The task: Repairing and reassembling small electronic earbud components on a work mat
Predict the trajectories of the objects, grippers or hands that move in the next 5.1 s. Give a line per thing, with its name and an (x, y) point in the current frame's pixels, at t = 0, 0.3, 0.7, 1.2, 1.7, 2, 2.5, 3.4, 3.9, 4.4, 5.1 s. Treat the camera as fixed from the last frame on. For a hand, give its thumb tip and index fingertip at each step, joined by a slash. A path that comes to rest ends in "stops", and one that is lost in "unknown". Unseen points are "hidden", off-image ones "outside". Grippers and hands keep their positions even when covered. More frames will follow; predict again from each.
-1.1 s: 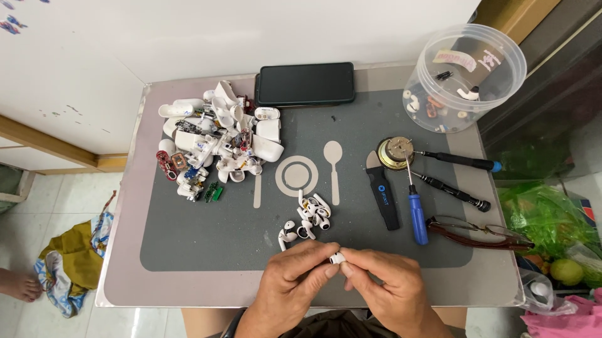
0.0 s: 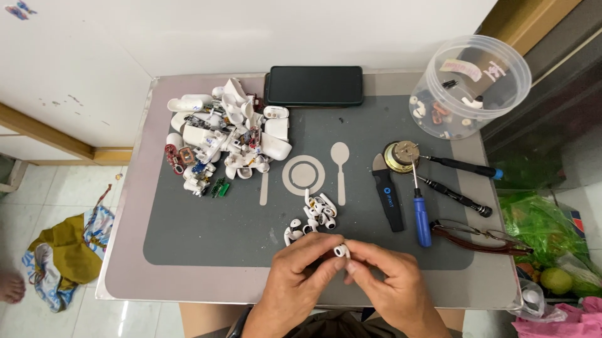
left hand: (342, 260)/(344, 240) (343, 263)/(335, 242) (338, 259)/(305, 270) (340, 261)/(308, 275) (345, 263)/(340, 253) (343, 263)/(339, 244) (340, 261)/(339, 241) (346, 264)/(344, 243) stops

